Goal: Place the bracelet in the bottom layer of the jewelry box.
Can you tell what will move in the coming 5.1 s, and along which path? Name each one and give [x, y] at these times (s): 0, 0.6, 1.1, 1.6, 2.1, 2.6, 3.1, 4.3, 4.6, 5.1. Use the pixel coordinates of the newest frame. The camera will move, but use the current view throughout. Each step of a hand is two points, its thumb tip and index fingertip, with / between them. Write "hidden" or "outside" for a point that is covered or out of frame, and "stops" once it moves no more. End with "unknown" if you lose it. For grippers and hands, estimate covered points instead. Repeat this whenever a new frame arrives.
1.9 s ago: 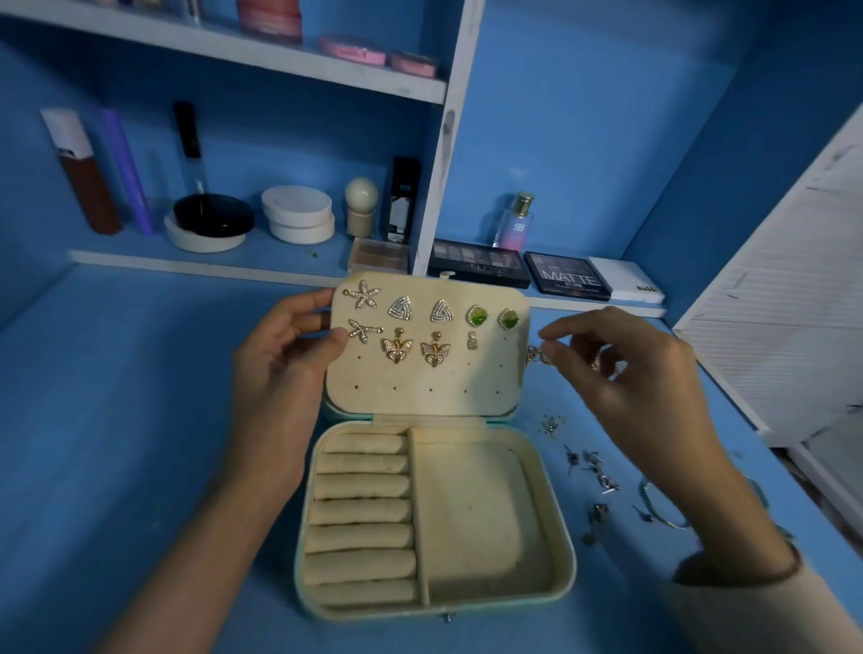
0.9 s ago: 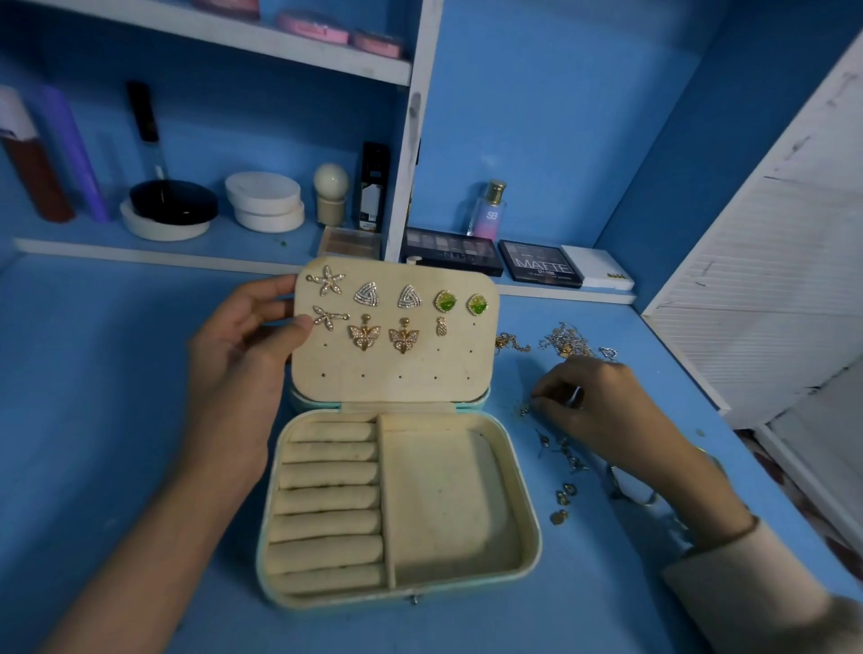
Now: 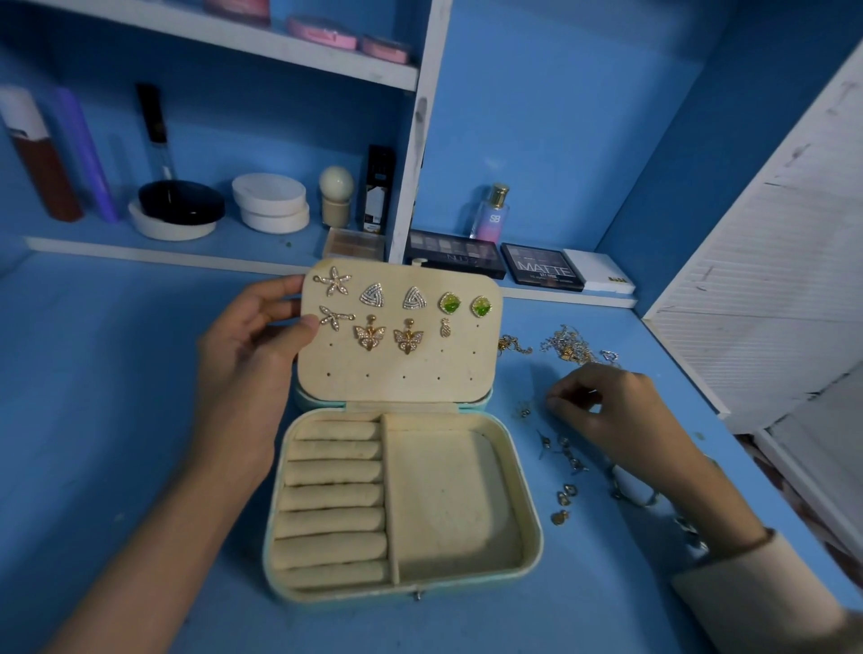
cream earring holder panel: [399, 333] [399, 333] [403, 332] [407, 335] [417, 368] [417, 434] [409, 441] stops
left hand: [315, 316]/[317, 278] [315, 316]/[317, 276] [314, 315]/[319, 280] [491, 397]/[493, 348] [464, 417]/[495, 371] [461, 454]/[490, 427] [494, 513]/[486, 439] [489, 537]/[490, 441] [503, 522]/[489, 440] [501, 516]/[488, 442]
right hand: [551, 402]/[548, 405] [545, 409]/[539, 409] [489, 273]/[489, 276] [502, 287]/[505, 298] [544, 393]/[532, 378] [567, 465]/[545, 456] [469, 414]/[456, 416] [468, 422]/[452, 425] [470, 431]/[456, 432] [469, 429]/[458, 431]

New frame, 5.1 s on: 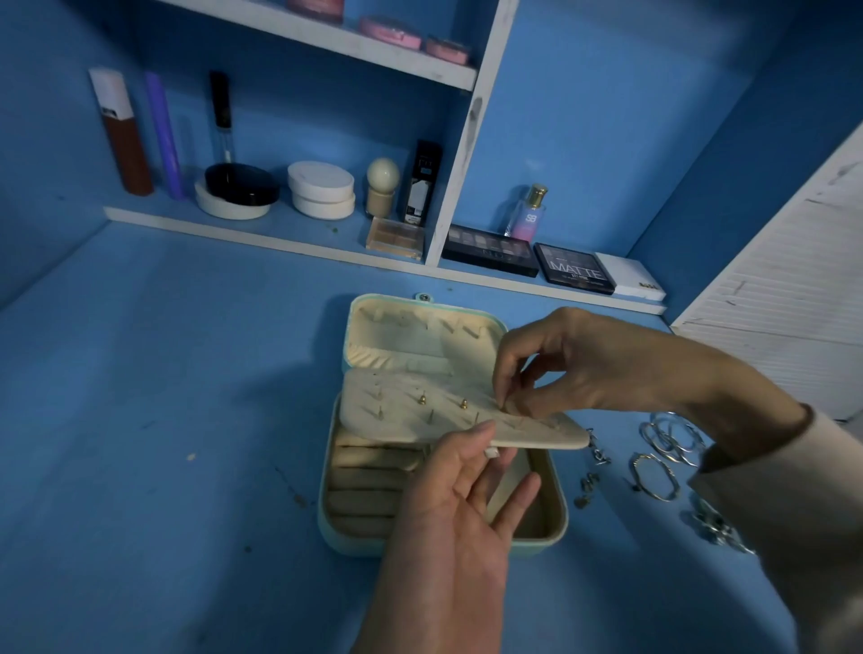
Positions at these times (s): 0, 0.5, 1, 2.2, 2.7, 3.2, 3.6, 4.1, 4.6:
cream earring holder panel: [456, 410] [465, 383] [457, 329] [445, 316] stops
small gold drop earring: [583, 500] [583, 500] [583, 500] [583, 500] [583, 500] [584, 489] [558, 398] [518, 329] [516, 321]
left hand: [543, 476]/[523, 420] [507, 418]/[520, 386] [484, 390]/[495, 348] [378, 313]/[377, 269] [377, 314]/[374, 266] [376, 312]/[373, 264] [377, 313]/[379, 267] stops
right hand: [505, 408]/[496, 408] [585, 419]/[555, 394] [562, 337]/[545, 335] [576, 398]/[560, 394] [602, 492]/[579, 482] [582, 493]/[578, 489] [564, 398]/[555, 383] [522, 331]/[516, 331] [516, 316]/[516, 322]

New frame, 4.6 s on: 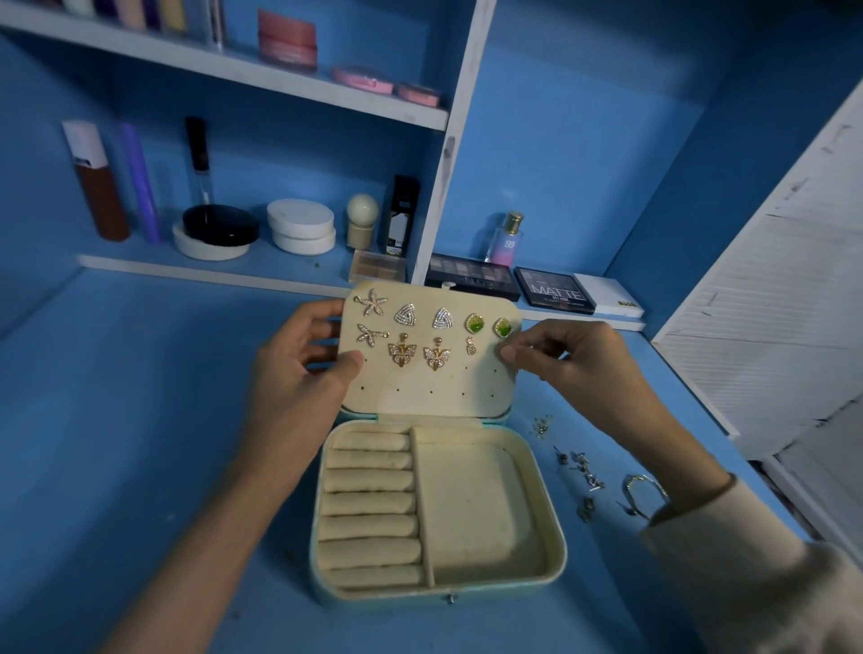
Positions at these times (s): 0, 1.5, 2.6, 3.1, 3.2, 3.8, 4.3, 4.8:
cream earring holder panel: [427, 349] [432, 351] [451, 408] [446, 458] stops
left hand: [362, 352]/[361, 309] [353, 338]/[340, 300] [526, 415]/[524, 392] [539, 485]/[535, 457] [541, 494]/[532, 468] [534, 497]/[526, 463] stops
right hand: [500, 346]/[500, 352] [549, 321]/[505, 287] [623, 441]/[554, 396] [624, 486]/[569, 466] [618, 441]/[589, 430] [572, 416]/[555, 410] [553, 425]/[542, 416] [560, 427]/[551, 425]

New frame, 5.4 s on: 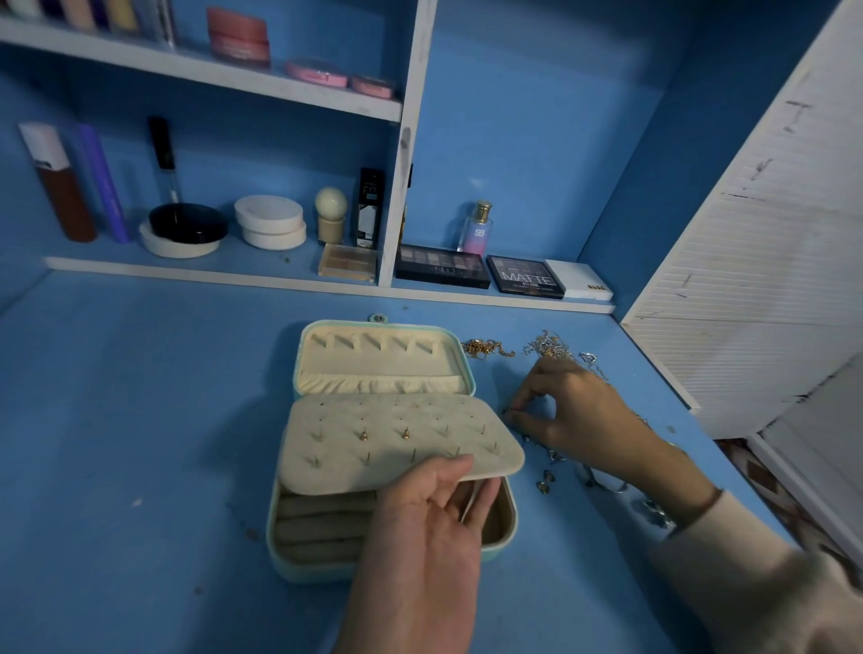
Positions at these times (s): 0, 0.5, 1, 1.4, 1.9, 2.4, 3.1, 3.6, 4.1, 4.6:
right hand: [503, 413]/[510, 411] [522, 403]/[516, 405] [535, 414]/[530, 411] [541, 418]/[537, 416] [497, 427]/[485, 420] [489, 431]/[478, 423] [492, 434]/[484, 426] [486, 428]/[481, 424] [486, 426]/[473, 429] [490, 423]/[475, 430]

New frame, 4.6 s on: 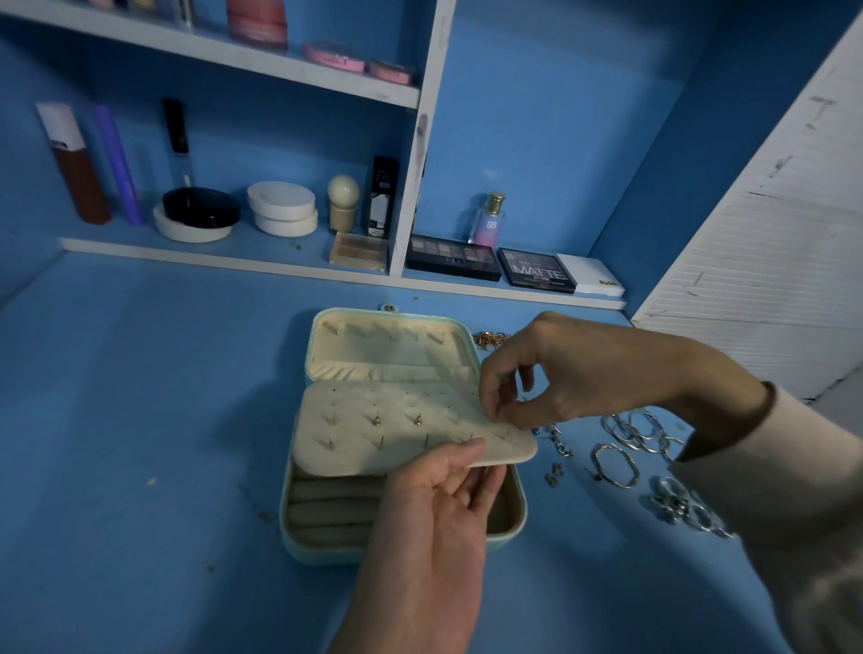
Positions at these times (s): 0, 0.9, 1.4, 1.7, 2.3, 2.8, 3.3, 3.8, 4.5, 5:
cream earring holder panel: [410, 426] [412, 425] [417, 362] [408, 333] [405, 328] stops
left hand: [492, 456]/[490, 419] [495, 451]/[495, 415] [490, 406]/[469, 368] [453, 401]/[449, 352] [313, 333]/[293, 300] [339, 332]/[328, 307] stops
right hand: [502, 413]/[487, 420] [511, 414]/[487, 412] [523, 365]/[513, 358] [505, 330]/[501, 326] [480, 328]/[484, 310] [485, 327]/[485, 311] [550, 393]/[538, 392] [574, 444]/[564, 440] [572, 456]/[558, 447] [555, 471]/[548, 467]

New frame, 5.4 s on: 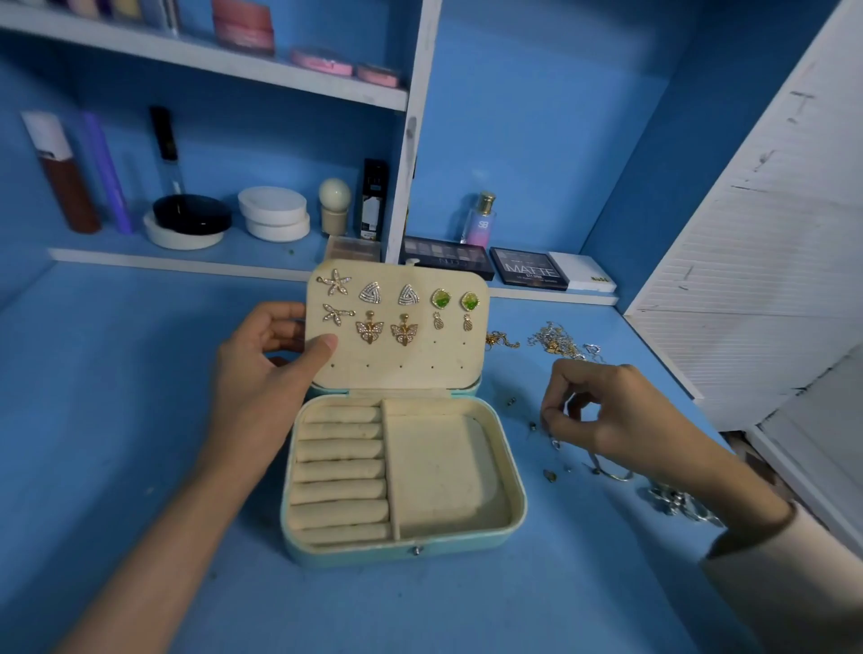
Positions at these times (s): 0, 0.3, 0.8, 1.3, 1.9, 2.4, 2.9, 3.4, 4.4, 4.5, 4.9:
small round stud earring: [545, 421] [457, 399] [367, 363] [333, 351] [331, 341] stops
right hand: [550, 419]/[552, 420] [467, 408]/[455, 396] [371, 365]/[375, 364] [346, 350]/[349, 352] [344, 345]/[352, 333] [348, 340]/[351, 337] [362, 354]/[348, 346] [367, 359]/[350, 342] [522, 377]/[514, 382] [532, 390]/[520, 393] [506, 404]/[498, 401]

